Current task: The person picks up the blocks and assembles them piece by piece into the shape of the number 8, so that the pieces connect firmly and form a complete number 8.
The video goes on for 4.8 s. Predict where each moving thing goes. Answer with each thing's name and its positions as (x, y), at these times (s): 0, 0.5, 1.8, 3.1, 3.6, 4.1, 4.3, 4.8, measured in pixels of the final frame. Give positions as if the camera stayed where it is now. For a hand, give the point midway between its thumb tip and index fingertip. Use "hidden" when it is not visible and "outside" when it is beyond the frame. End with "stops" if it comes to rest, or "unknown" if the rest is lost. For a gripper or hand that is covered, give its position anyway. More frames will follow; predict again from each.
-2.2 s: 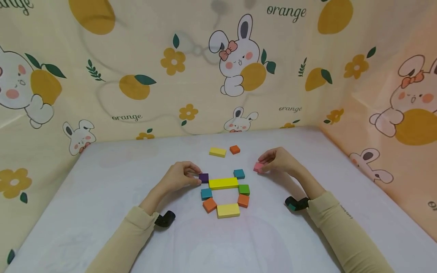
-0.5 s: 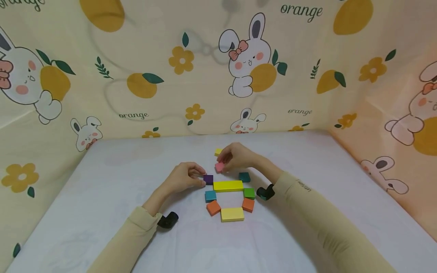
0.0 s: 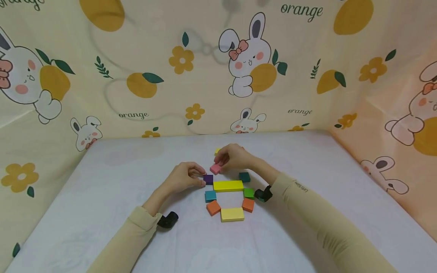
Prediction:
right hand: (221, 166) (218, 168) (239, 156) (255, 194) (254, 194) (256, 201) (256, 204) (254, 207)

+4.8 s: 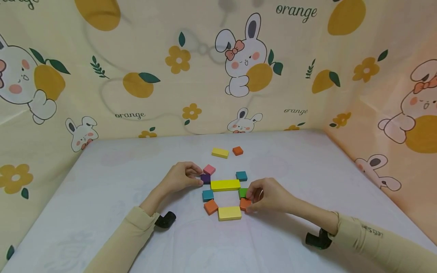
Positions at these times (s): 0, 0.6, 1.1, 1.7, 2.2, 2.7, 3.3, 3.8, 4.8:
orange block: (238, 151) (238, 151) (238, 151) (238, 151) (238, 151) (238, 151) (239, 150) (235, 157) (235, 165)
right hand: (251, 205) (254, 169) (245, 146) (245, 147) (244, 150) (243, 150) (244, 149) (240, 156) (241, 163)

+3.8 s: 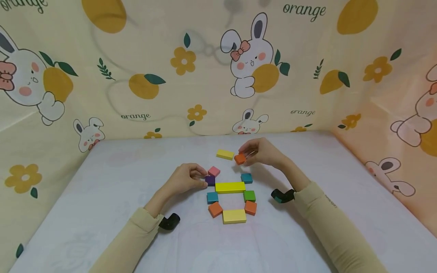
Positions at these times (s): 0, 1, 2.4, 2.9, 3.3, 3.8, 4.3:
orange block: (240, 159) (240, 167) stops
right hand: (246, 158) (246, 165) (246, 166) (243, 153) (240, 146) (236, 151) (233, 155)

